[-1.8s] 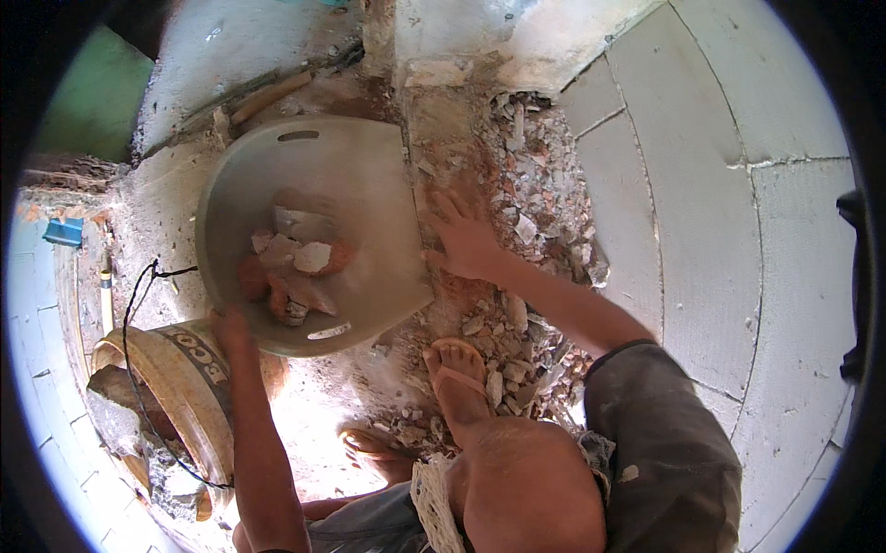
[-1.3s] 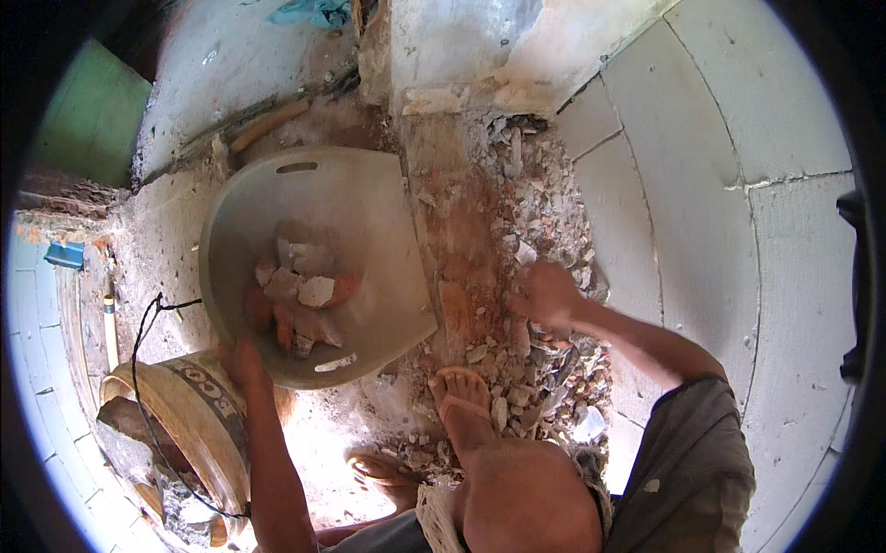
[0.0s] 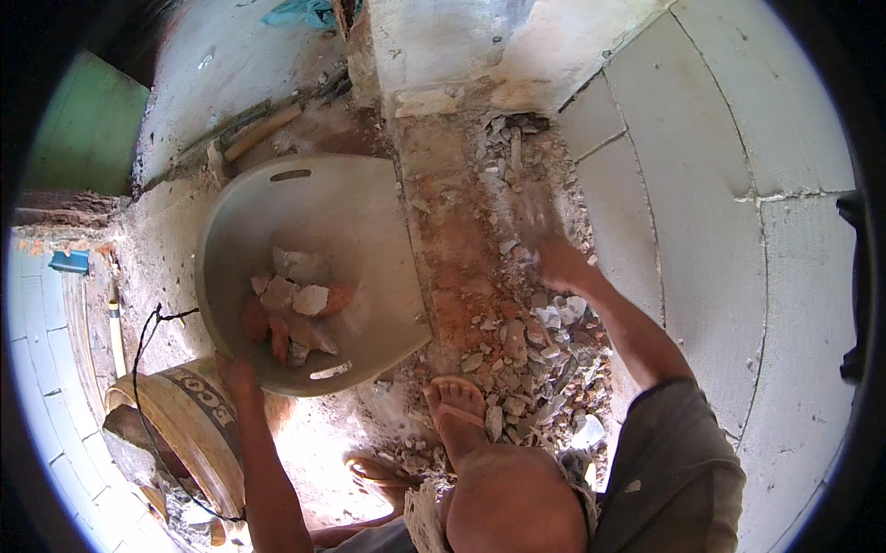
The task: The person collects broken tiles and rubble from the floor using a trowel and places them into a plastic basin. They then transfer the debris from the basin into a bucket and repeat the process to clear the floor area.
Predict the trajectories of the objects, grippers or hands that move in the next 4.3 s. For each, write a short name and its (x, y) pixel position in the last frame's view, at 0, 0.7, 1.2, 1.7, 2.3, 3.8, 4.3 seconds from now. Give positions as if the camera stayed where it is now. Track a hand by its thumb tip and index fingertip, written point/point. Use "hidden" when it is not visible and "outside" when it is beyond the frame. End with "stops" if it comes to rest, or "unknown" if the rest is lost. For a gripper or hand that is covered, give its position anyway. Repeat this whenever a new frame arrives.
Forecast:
pile of broken tiles and rubble: (540, 304) (549, 336) (543, 361) (522, 366) (546, 373) (525, 404) (519, 395)
left hand: (239, 347)/(230, 342) (244, 348)/(226, 341) (245, 340)/(239, 334) (247, 339)/(234, 339) (251, 355)/(242, 349) (258, 353)/(236, 347) (263, 345)/(254, 332)
right hand: (534, 270)/(533, 240) (504, 327)/(510, 295) (543, 408)/(536, 380) (413, 221)/(417, 190) (553, 256)/(568, 234) (513, 384)/(510, 356) (581, 475)/(602, 453)

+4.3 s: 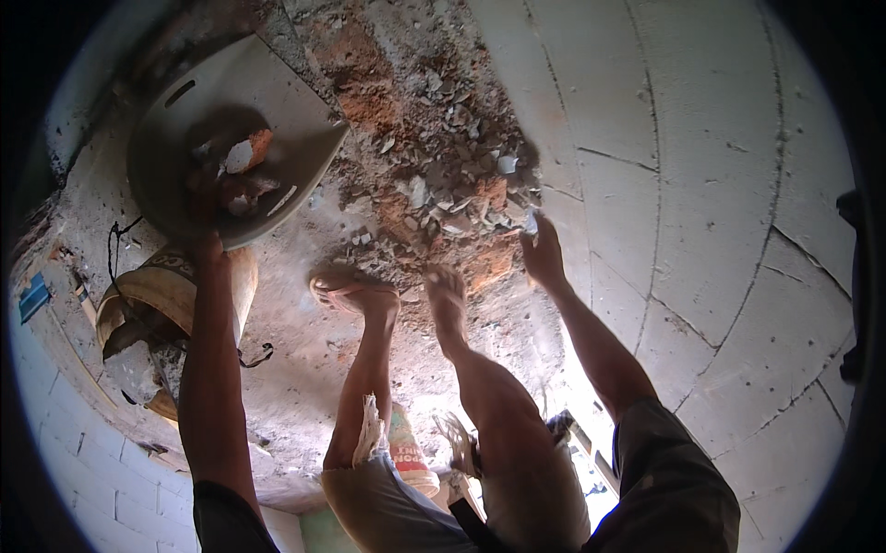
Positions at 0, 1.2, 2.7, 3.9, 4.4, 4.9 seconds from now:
grey plastic scoop basin: (233, 145) (422, 314) (373, 379) (351, 337) (349, 338) (355, 344)
metal trowel with wooden handle: (530, 225) (530, 225) (530, 225) (534, 219) (546, 193) (513, 208)
left hand: (209, 217)/(198, 212) (431, 399)/(409, 390) (418, 431)/(398, 441) (360, 405)/(347, 398) (351, 405)/(336, 395) (359, 408)/(344, 395)
right hand: (521, 236)/(536, 214) (537, 326)/(513, 317) (434, 353)/(429, 349) (527, 236)/(534, 224) (537, 211)/(544, 199) (512, 223)/(511, 210)

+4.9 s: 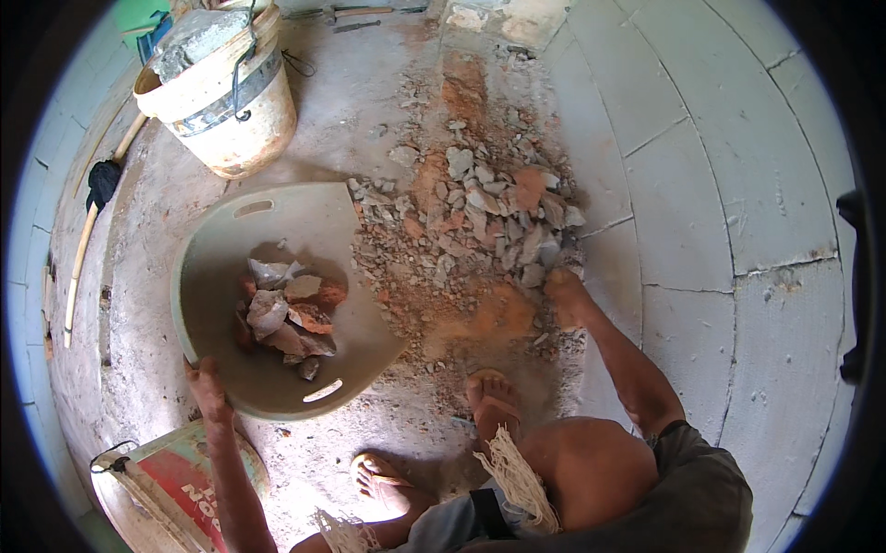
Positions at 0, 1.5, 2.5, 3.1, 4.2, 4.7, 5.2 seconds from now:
metal trowel with wooden handle: (551, 263) (542, 203) (368, 103) hidden (436, 248) (401, 210) (538, 109)
pile of broken tiles and rubble: (478, 221) (451, 217) (406, 256) (333, 292) (374, 264) (385, 273) (392, 284)
left hand: (214, 376)/(216, 354) (196, 351)/(195, 347) (205, 358)/(199, 365) (204, 323)/(215, 333) (222, 332)/(213, 324) (192, 359)/(201, 330) (182, 368)/(191, 358)
right hand: (544, 287)/(546, 276) (535, 246)/(541, 228) (378, 123)/(380, 122) (317, 283)/(313, 274) (453, 275)/(452, 256) (434, 260)/(434, 240) (544, 143)/(554, 130)

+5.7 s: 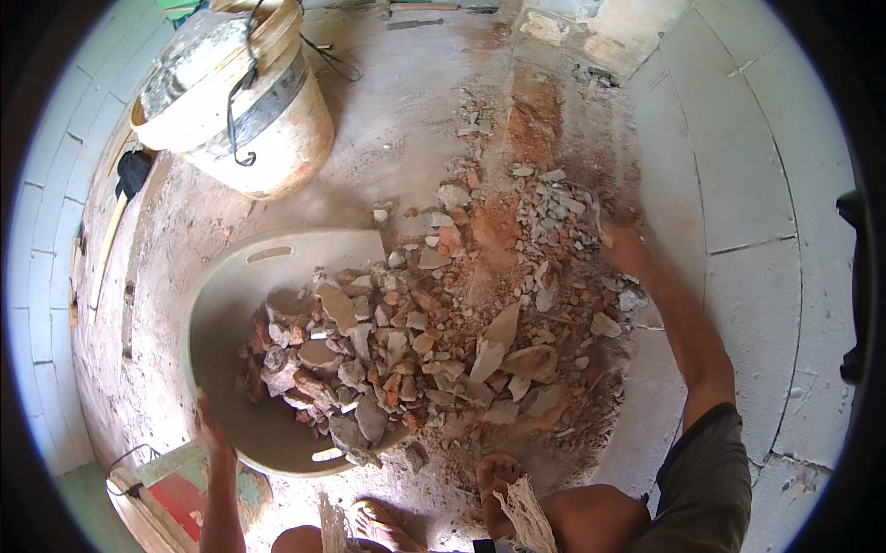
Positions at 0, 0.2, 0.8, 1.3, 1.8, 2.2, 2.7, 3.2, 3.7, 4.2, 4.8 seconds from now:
grey plastic scoop basin: (293, 351) (293, 350) (295, 351) (290, 374) (290, 375) (287, 375) (289, 376) (289, 378) (288, 375) (290, 375) (296, 362)
metal trowel with wooden handle: (597, 210) (590, 246) (426, 156) (456, 261) (495, 92) (503, 82) (484, 143) (442, 133) (452, 236) (410, 357) (521, 210)
pile of broken tiles and rubble: (429, 339) (427, 332) (408, 332) (407, 350) (402, 340) (402, 340) (405, 339) (400, 347) (391, 348) (373, 355) (407, 356)
left hand: (197, 397)/(209, 385) (197, 393)/(212, 381) (204, 390)/(213, 386) (216, 429)/(220, 419) (218, 431)/(217, 426) (216, 434)/(217, 426) (215, 435)/(218, 431) (216, 432)/(219, 428) (217, 429)/(220, 425) (231, 452)/(218, 413) (206, 424)/(221, 406)
right hand: (603, 248)/(604, 233) (602, 279)/(605, 263) (472, 180)/(468, 163) (506, 237)/(506, 226) (517, 120)/(522, 113) (517, 107)/(526, 94) (514, 164)/(514, 147) (479, 161)/(481, 148) (487, 258)/(500, 253) (424, 388)/(442, 397) (528, 269)/(531, 256)

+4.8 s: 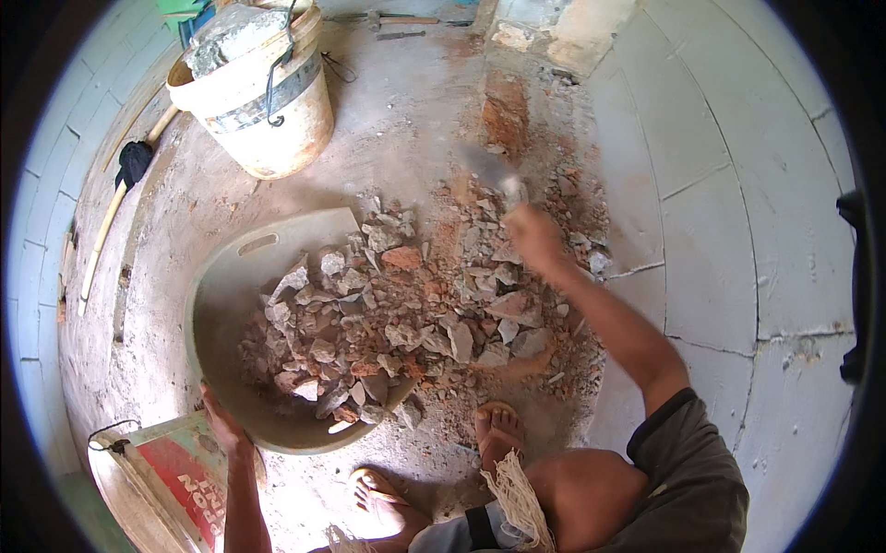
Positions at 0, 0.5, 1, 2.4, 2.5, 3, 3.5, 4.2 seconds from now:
metal trowel with wooden handle: (497, 176) (527, 171) (400, 168) (624, 236) (607, 263) (525, 327) (377, 309) (534, 271)
pile of broken tiles and rubble: (401, 311) (399, 312) (399, 316) (399, 316) (411, 315) (406, 316) (338, 329) (362, 331)
short green pipe piece: hidden hidden hidden hidden hidden hidden (305, 277) (329, 285)
left hand: (202, 389)/(216, 376) (201, 395)/(216, 387) (201, 388)/(218, 370) (221, 391)/(201, 359) (218, 384)/(199, 350) (222, 381)/(203, 346) (217, 378)/(201, 352) (232, 400)/(217, 375)
right hand: (506, 225)/(508, 215) (555, 198)/(553, 189) (438, 191)/(442, 183) (604, 279)/(611, 273) (588, 301)/(597, 293) (531, 343)/(541, 330) (423, 367)/(429, 356) (533, 299)/(545, 280)

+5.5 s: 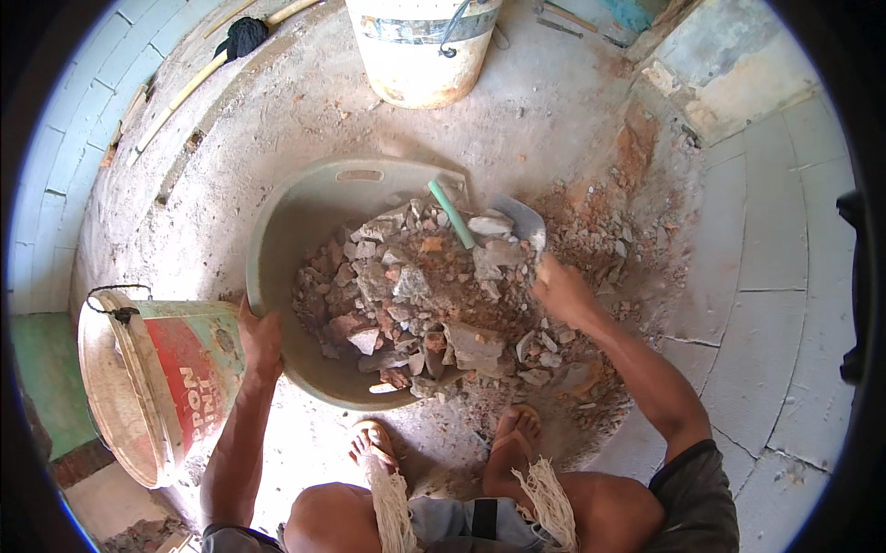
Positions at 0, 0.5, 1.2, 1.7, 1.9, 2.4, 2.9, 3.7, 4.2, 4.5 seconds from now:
grey plastic scoop basin: (357, 281) (359, 283) (350, 270) (334, 271) (335, 270) (340, 266) (341, 270) (348, 277) (355, 282) (356, 282)
metal trowel with wooden handle: (525, 225) (522, 215) (592, 214) (685, 216) (666, 227) (642, 273) (636, 221) (580, 269) (537, 223) (527, 265)
pile of broken tiles and rubble: (429, 297) (422, 294) (422, 294) (422, 294) (428, 300) (426, 307) (429, 298) (427, 300) (423, 298) (411, 291)
short green pipe piece: (451, 214) (332, 241) stops
left hand: (276, 313)/(265, 285) (276, 309)/(265, 284) (246, 296)/(257, 289) (237, 304)/(244, 300) (237, 305)/(242, 302) (244, 301)/(250, 297) (249, 301)/(252, 301) (258, 300)/(259, 295) (263, 298)/(267, 295) (262, 296)/(271, 290)
right hand: (534, 281)/(540, 265) (513, 276)/(523, 257) (580, 278)/(585, 267) (677, 247)/(684, 242) (660, 266)/(669, 257) (627, 312)/(637, 303) (629, 264)/(638, 255) (606, 299)/(609, 287) (562, 272)/(565, 261) (521, 323)/(534, 310)

